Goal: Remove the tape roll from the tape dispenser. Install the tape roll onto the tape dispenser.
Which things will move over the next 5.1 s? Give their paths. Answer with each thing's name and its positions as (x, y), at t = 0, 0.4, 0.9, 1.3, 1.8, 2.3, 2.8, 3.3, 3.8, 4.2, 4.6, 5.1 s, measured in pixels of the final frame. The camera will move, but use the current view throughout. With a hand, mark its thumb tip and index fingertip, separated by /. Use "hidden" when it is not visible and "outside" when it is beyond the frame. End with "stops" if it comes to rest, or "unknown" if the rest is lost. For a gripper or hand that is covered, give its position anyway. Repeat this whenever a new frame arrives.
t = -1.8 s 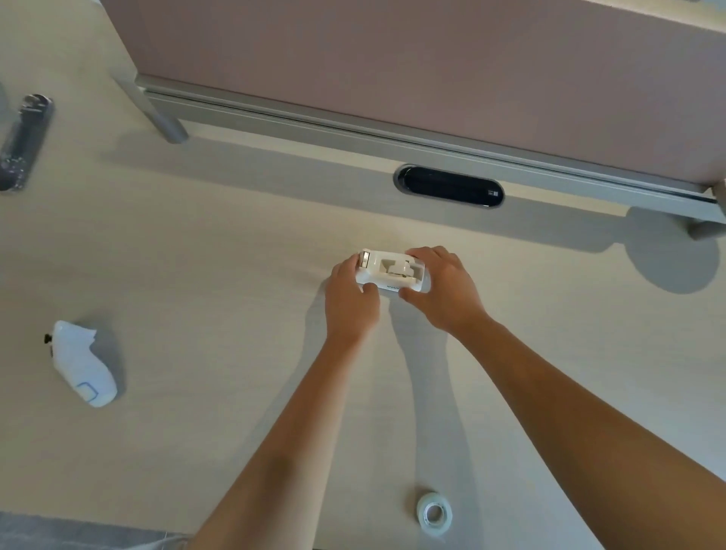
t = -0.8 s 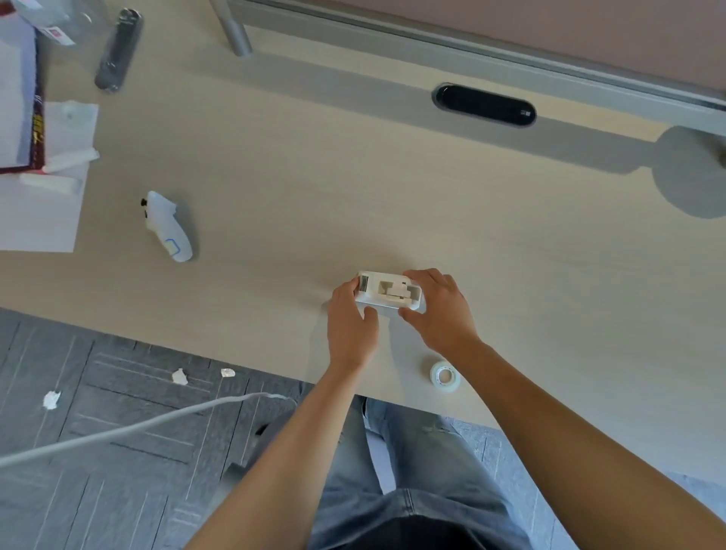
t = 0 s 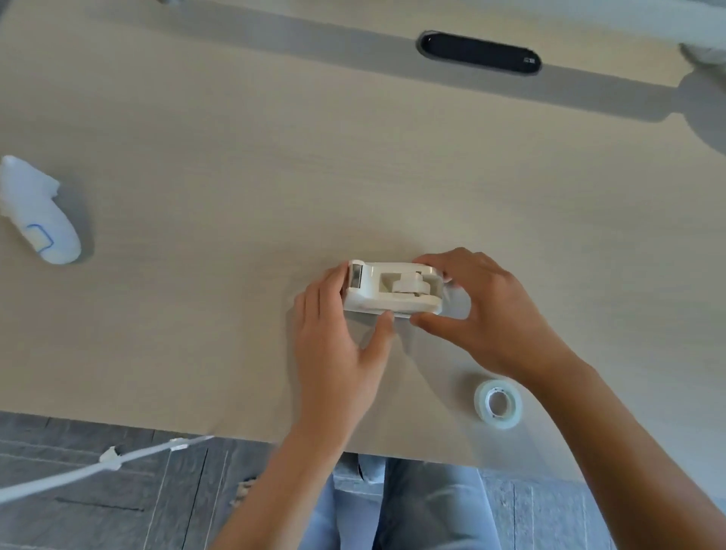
white tape dispenser: (394, 289) (394, 330) (394, 346) stops
empty tape core ring: (410, 284) (411, 312) (406, 325) (417, 323) (440, 343) (513, 454) (535, 448) (540, 433) (525, 415) (533, 420) (572, 410) (564, 365)
small white square spindle: (411, 285) (412, 314) (421, 321) (429, 328) (442, 338) (514, 444) (535, 438) (541, 422) (533, 409) (545, 416) (582, 408) (633, 395)
left hand: (384, 313)/(345, 269) (383, 343)/(355, 296) (384, 348)/(356, 304) (383, 347)/(356, 305) (402, 386)/(386, 348) (502, 471)/(515, 442) (521, 448)/(534, 456) (529, 429)/(537, 452) (519, 416)/(532, 421) (532, 417)/(544, 432) (563, 403)/(569, 400) (565, 352)/(570, 343)
right hand: (414, 319)/(415, 269) (412, 356)/(425, 283) (403, 331)/(404, 320) (430, 327)/(435, 326) (470, 353)/(460, 349) (549, 482)/(524, 435) (559, 452)/(532, 428) (560, 433)/(532, 403) (527, 431)/(541, 406) (536, 423)/(552, 410) (580, 422)/(593, 421) (636, 407)/(649, 391)

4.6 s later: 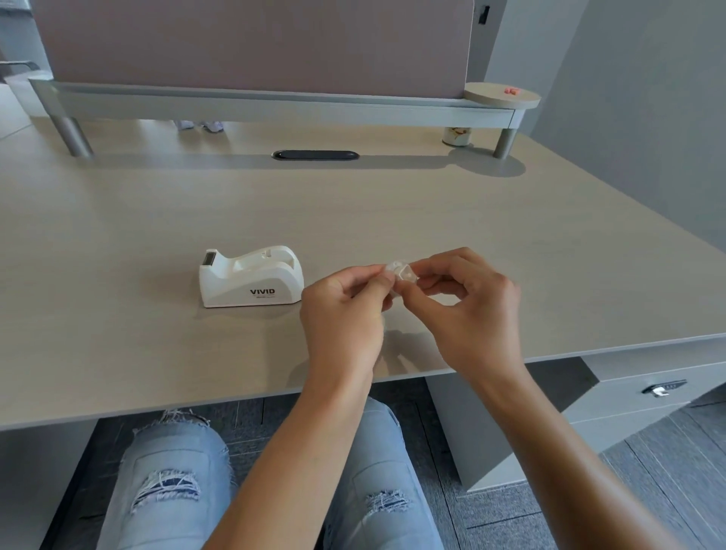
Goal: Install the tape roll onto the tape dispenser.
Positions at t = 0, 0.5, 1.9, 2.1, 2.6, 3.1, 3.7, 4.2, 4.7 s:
full clear tape roll: (366, 324) (366, 324) (357, 331) (371, 313) (356, 299) (355, 302) (344, 310) stops
small white square spindle: (406, 274) (456, 271) (408, 335) (397, 327) (371, 310) (361, 311) (352, 316) (355, 323) (357, 319)
left hand: (387, 272)/(391, 268) (396, 261)/(398, 254) (359, 343)/(359, 337) (370, 325)/(375, 316) (342, 322)/(353, 305) (339, 328)/(347, 306) (334, 333)/(344, 307) (337, 331)/(345, 307) (357, 338)/(350, 312)
right hand: (404, 280)/(412, 273) (456, 273)/(457, 258) (411, 343)/(415, 328) (401, 347)/(404, 322) (379, 329)/(377, 296) (375, 314)/(377, 292) (368, 317)/(359, 303) (374, 320)/(354, 307) (379, 321)/(372, 313)

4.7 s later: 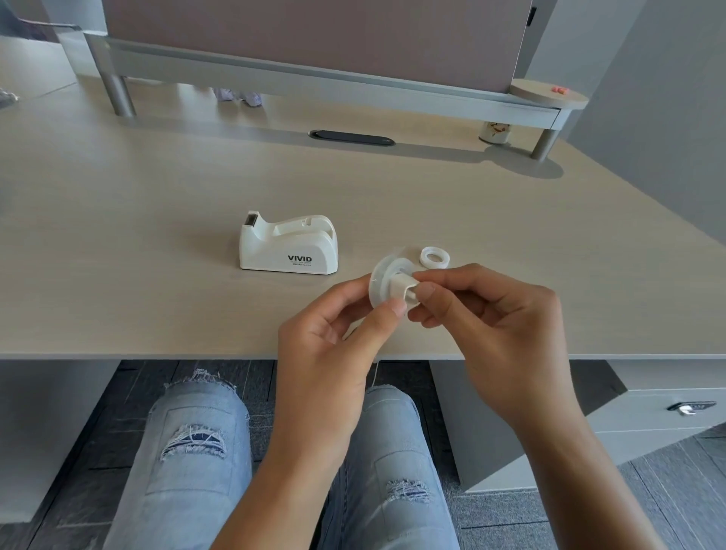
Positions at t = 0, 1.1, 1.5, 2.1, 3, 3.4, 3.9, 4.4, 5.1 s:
full clear tape roll: (392, 282) (389, 296) (391, 297) (396, 282) (397, 280) (396, 281) (406, 274) (396, 277) (395, 278)
small white square spindle: (404, 288) (403, 299) (401, 304) (406, 286) (406, 286) (401, 285) (408, 279) (399, 279) (396, 278)
left hand: (405, 306)/(398, 280) (408, 314)/(405, 292) (408, 318)/(412, 294) (408, 304)/(409, 279) (408, 301)/(410, 278) (406, 298)/(409, 276) (396, 294)/(392, 278) (397, 293)/(387, 278) (390, 288)/(384, 277)
right hand: (425, 293)/(420, 284) (426, 292)/(419, 289) (423, 292)/(414, 292) (427, 290)/(417, 279) (427, 285)/(422, 281) (424, 282)/(419, 277) (416, 290)/(415, 284) (415, 287)/(408, 278) (411, 284)/(404, 275)

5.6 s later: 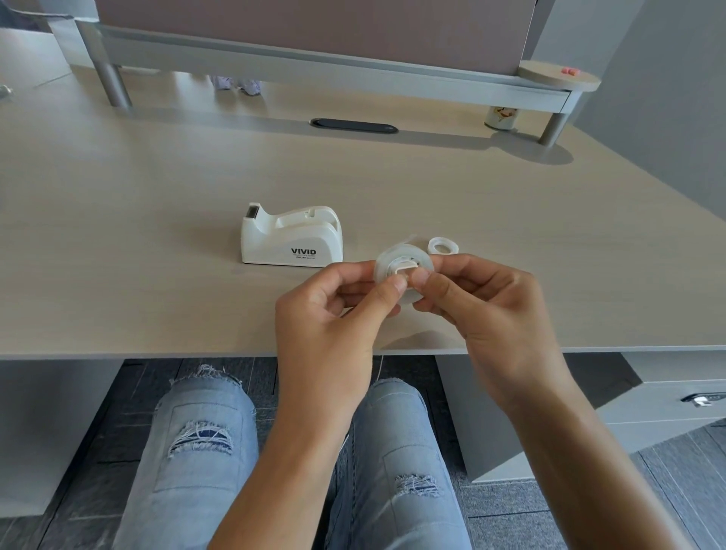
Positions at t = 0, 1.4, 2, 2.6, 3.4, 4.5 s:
white tape dispenser: (292, 238) (292, 238) (292, 238) (292, 238) (301, 247) (299, 251)
full clear tape roll: (404, 271) (325, 229) (323, 174) (316, 196) (304, 212) (296, 214)
small white square spindle: (405, 271) (324, 231) (322, 175) (313, 200) (303, 217) (295, 219)
left hand: (397, 282)/(391, 272) (303, 236)/(304, 216) (293, 183)/(293, 155) (258, 220)/(245, 180) (294, 235)/(250, 187) (275, 226)/(263, 204)
right hand: (422, 278)/(415, 268) (341, 233)/(334, 206) (328, 179)/(331, 169) (317, 199)/(319, 187) (313, 212)/(296, 207) (309, 213)/(303, 198)

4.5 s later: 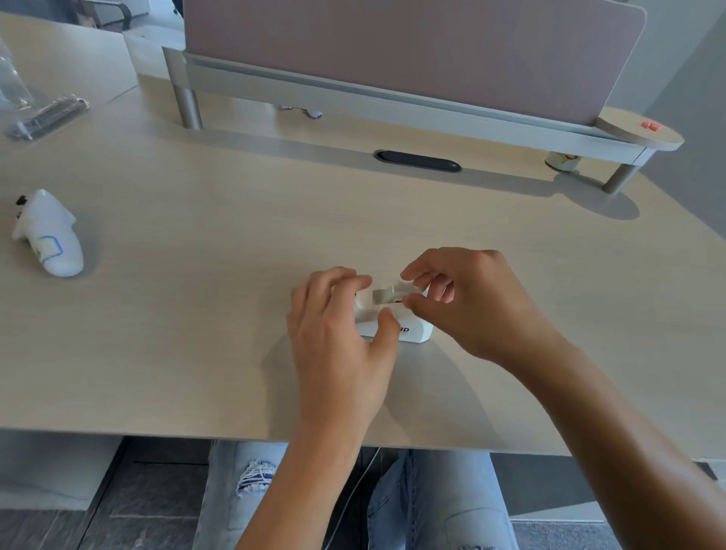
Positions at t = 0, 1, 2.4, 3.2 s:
left hand: (384, 313)/(371, 286) (382, 277)/(388, 284) (302, 281)/(313, 288) (299, 292)/(310, 300)
right hand: (413, 296)/(407, 279) (418, 303)/(413, 277) (368, 261)/(368, 263) (347, 277)/(353, 265)

